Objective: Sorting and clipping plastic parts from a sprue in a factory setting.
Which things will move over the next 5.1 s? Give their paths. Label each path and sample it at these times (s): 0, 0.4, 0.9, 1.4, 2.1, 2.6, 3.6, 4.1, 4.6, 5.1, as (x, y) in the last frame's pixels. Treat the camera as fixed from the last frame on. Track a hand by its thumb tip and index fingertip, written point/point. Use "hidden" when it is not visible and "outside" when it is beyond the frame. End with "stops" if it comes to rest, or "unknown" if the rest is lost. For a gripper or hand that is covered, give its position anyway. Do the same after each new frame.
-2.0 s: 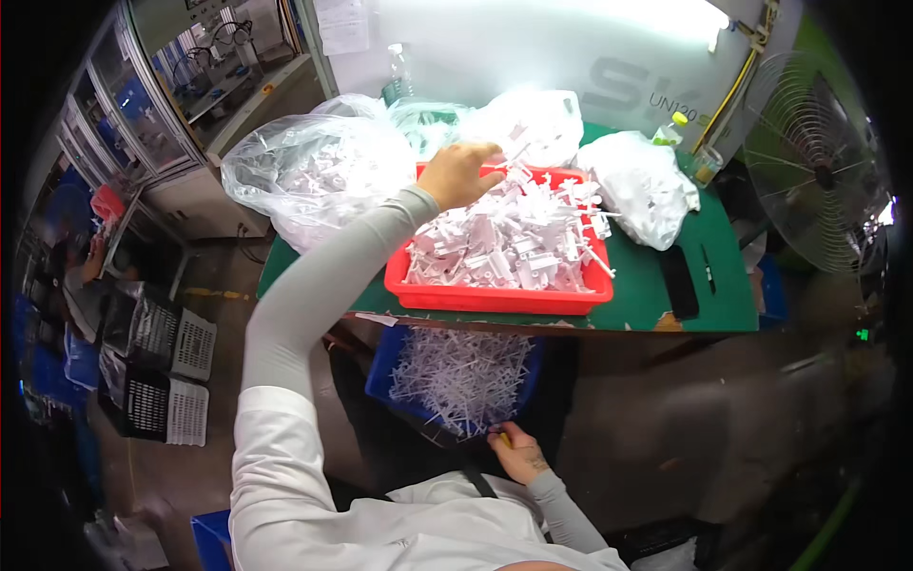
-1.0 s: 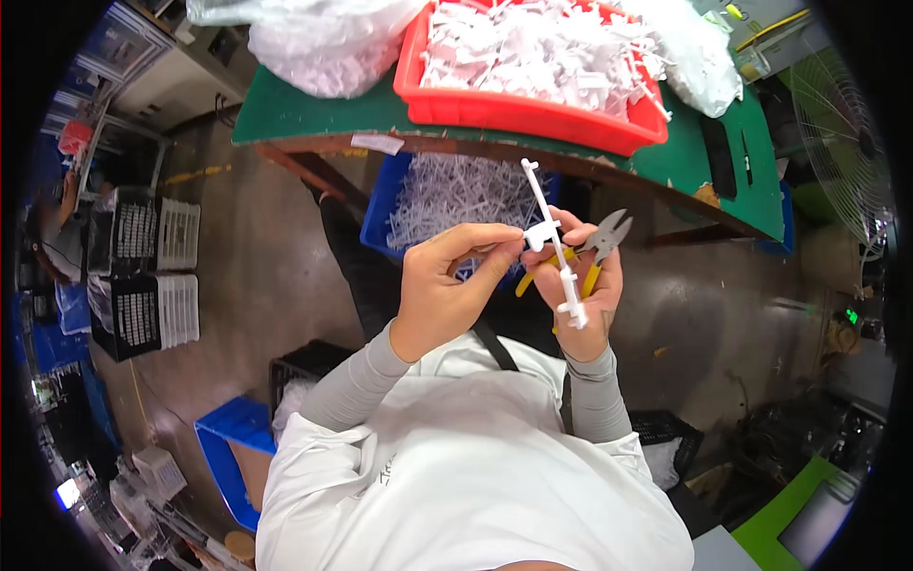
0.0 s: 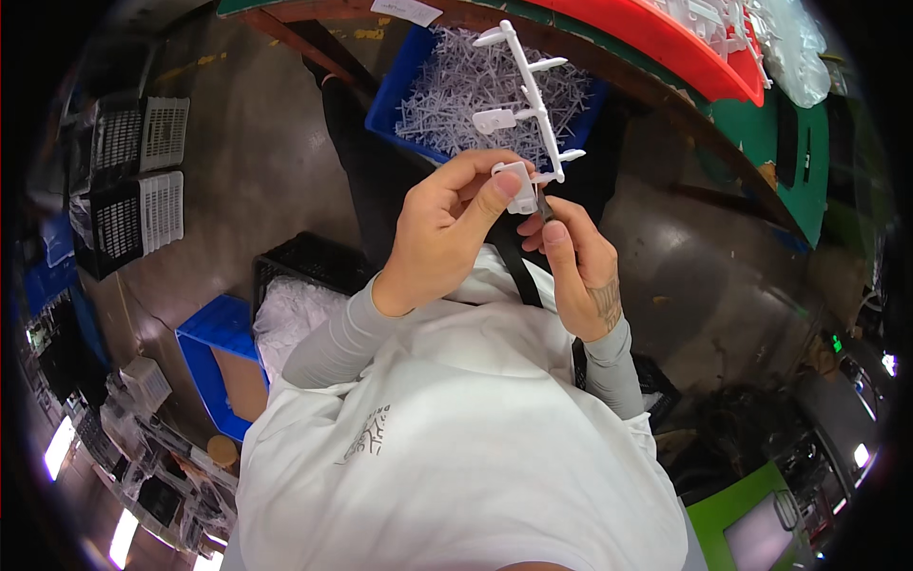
yellow-handled cutters: (545, 211) (540, 214) (530, 214) (544, 208) (538, 208) (540, 201) (517, 190) (574, 201) (542, 203) (539, 198)
white plastic sprue: (535, 103) (542, 113) (535, 117) (524, 111) (548, 150) (549, 152) hidden hidden hidden hidden
white rectangular plastic part: (516, 187) (516, 192) (506, 194) (493, 187) (492, 233) hidden hidden hidden hidden hidden
left hand: (509, 178)/(524, 166) (515, 182)/(525, 171) (489, 149)/(512, 151) (487, 121)/(492, 133) (507, 165)/(507, 179) (508, 169)/(507, 183) unknown
right hand: (546, 225)/(536, 203) (544, 226)/(538, 209) (532, 227)/(524, 214) (541, 219)/(534, 199) (551, 210)/(538, 180) (550, 210)/(544, 178) (515, 177)/(538, 142) (568, 209)/(583, 188) (528, 202)/(541, 182) (521, 200)/(536, 170)

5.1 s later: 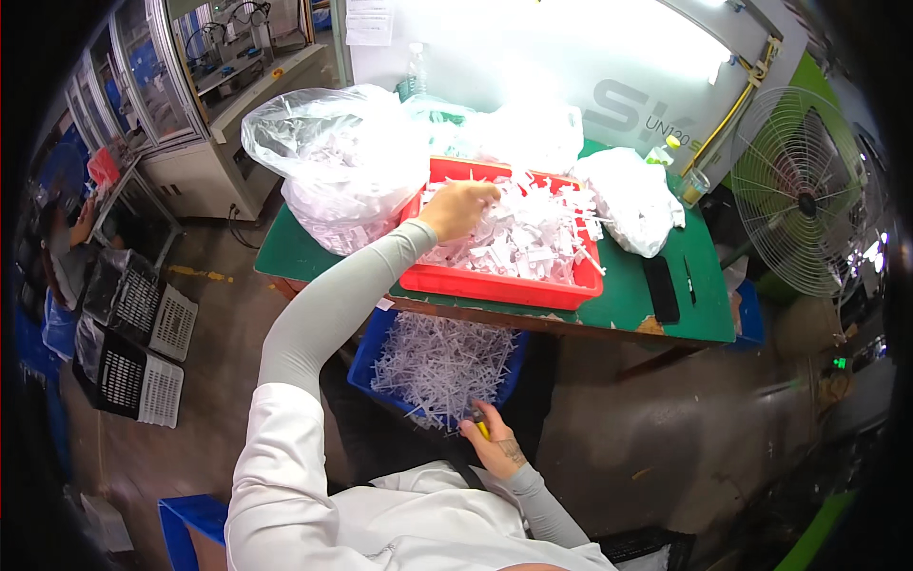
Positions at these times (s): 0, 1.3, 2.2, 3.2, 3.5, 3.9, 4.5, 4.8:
yellow-handled cutters: (479, 423) (490, 427) (480, 413) (463, 422) (456, 423) stops
white plastic sprue: hidden (478, 183) (460, 342) (452, 361) (445, 363) (446, 371) (463, 386) (460, 387)
white rectangular plastic part: hidden hidden (453, 398) (444, 411) (436, 412) (435, 422) (444, 440) (441, 441)
left hand: (486, 205)/(497, 195) (476, 171)/(472, 175) (449, 396)/(455, 379) (438, 404)/(443, 393) (417, 367)/(430, 375) (423, 374)/(429, 384) (439, 391)/(455, 398) (432, 389)/(453, 399)
right hand: (465, 426)/(474, 403) (472, 428)/(481, 411) (481, 422)/(476, 403) (465, 430)/(464, 419) (458, 430)/(456, 420) (463, 427)/(472, 394) (463, 426)/(465, 404) (462, 425)/(463, 407)

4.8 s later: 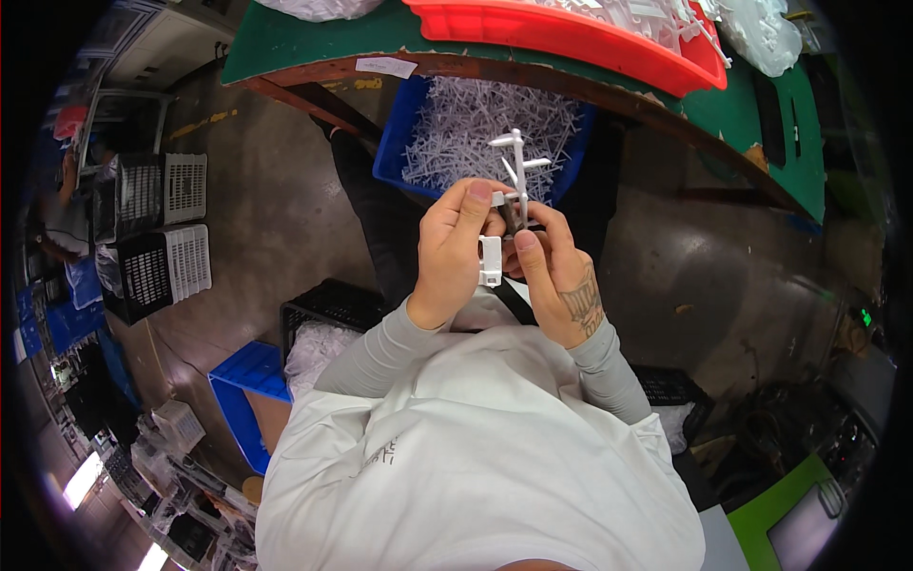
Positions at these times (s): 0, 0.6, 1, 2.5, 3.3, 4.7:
yellow-handled cutters: (514, 224) (517, 224) (516, 215) (535, 240) (667, 166) (528, 223)
white plastic sprue: hidden hidden hidden hidden (609, 109) (517, 113)
left hand: (479, 183)/(509, 197) (489, 190)/(512, 201) (486, 184)/(506, 195) outside (558, 99)/(570, 78) (494, 173)/(493, 151)
right hand: (521, 236)/(522, 208) (524, 237)/(527, 212) (518, 228)/(524, 205) (523, 232)/(547, 198) (622, 163)/(636, 151) (540, 240)/(529, 231)

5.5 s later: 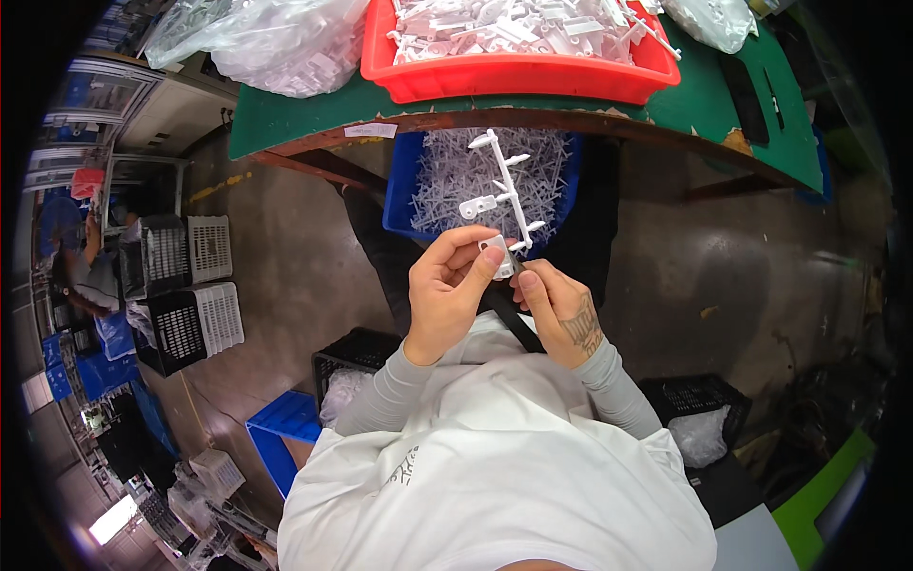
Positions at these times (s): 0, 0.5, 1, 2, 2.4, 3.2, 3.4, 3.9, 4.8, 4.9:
yellow-handled cutters: (518, 267) (516, 266) (491, 259) (517, 262) (510, 257) (518, 249) (542, 255) (554, 245) (540, 277) (545, 278)
white plastic sprue: (511, 188) (509, 191) (471, 204) (511, 230) (510, 229) hidden hidden hidden hidden hidden
white rectangular plastic part: (498, 257) (496, 255) (473, 267) (482, 300) (480, 297) hidden hidden hidden hidden hidden
left hand: (495, 253)/(495, 232) (494, 246)/(492, 233) (447, 217)/(456, 226) (480, 245)/(491, 252) (481, 242)/(488, 257) outside unknown
right hand: (525, 275)/(519, 278) (522, 275)/(515, 285) (497, 275)/(498, 285) (519, 269)/(517, 244) (513, 266)/(517, 248) (515, 253)/(535, 219) (534, 257)/(554, 229) (544, 251)/(560, 230) (523, 276)/(536, 247) (532, 277)/(545, 248)

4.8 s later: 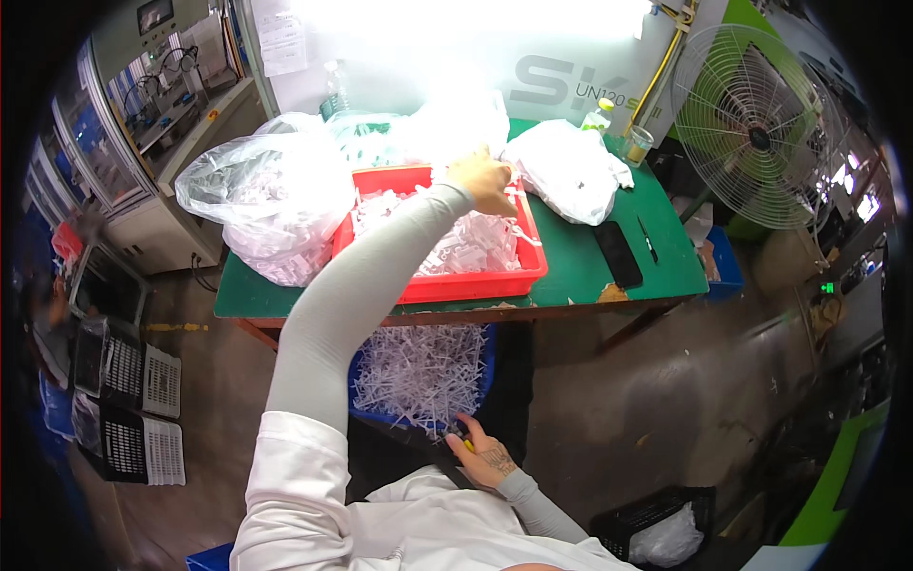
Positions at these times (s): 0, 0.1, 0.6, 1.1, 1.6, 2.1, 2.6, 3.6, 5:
yellow-handled cutters: (465, 440) (469, 440) (470, 431) (480, 427) (503, 391) (449, 417) (446, 419) (448, 412) (437, 409)
white plastic sprue: hidden hidden (424, 146) (407, 228) (456, 358) (436, 352) (434, 359) (447, 384) hidden
white rectangular plastic part: hidden hidden hidden (399, 287) (448, 407) (427, 405) (426, 409) (429, 442) hidden
left hand: (508, 212)/(500, 188) (504, 207)/(492, 191) (425, 146)/(419, 131) (391, 231)/(394, 220) (444, 412)/(438, 385) (425, 408)/(418, 388) (424, 412)/(418, 395) (420, 399)/(425, 409) (251, 143)/(246, 146)
right hand: (450, 439)/(460, 417) (458, 440)/(468, 417) (456, 431)/(468, 407) (466, 427)/(465, 416) (468, 399)/(483, 393) (454, 421)/(446, 423) (450, 424)/(446, 434) (452, 418)/(454, 393) (438, 416)/(448, 386)

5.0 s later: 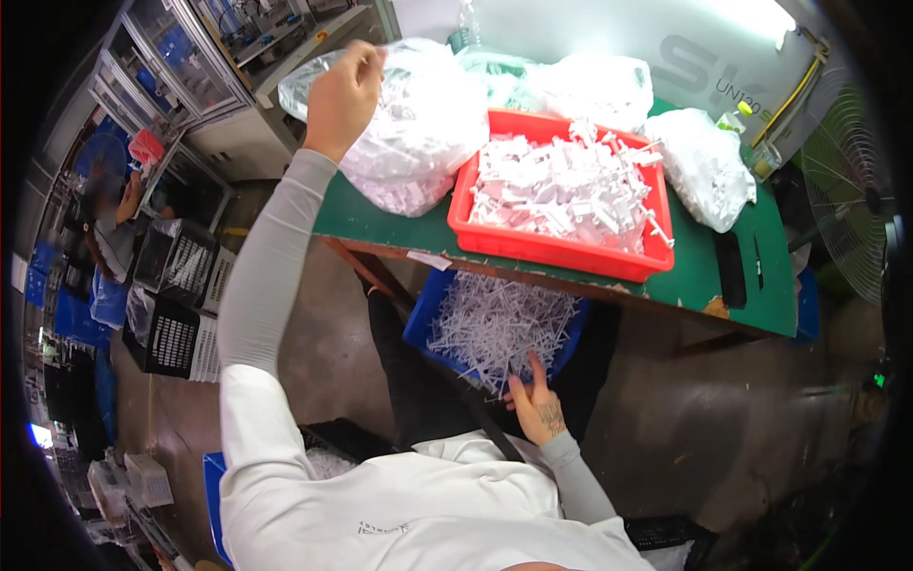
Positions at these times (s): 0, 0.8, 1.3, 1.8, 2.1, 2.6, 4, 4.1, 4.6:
yellow-handled cutters: (515, 374) (538, 395) (546, 392) (516, 397) (538, 395) (538, 402) (556, 387) (534, 393) (512, 404)
white plastic sprue: hidden (638, 161) (594, 161) (591, 167) (586, 168) (528, 174) (526, 346) (514, 335) (510, 342)
left hand: (382, 60)/(374, 62) (627, 159)/(614, 145) (583, 136)/(574, 126) (583, 168)/(581, 145) (566, 166)/(568, 159) (495, 155)/(504, 153) (499, 391)/(497, 366) (488, 377)/(487, 362) (493, 393)/(488, 375)
right hand: (514, 382)/(532, 354) (531, 403)/(541, 379) (541, 397)/(544, 379) (519, 391)/(519, 373) (539, 388)/(537, 373) (549, 390)/(539, 378) (540, 389)/(542, 385) (535, 400)/(525, 401) (511, 413)/(511, 411)

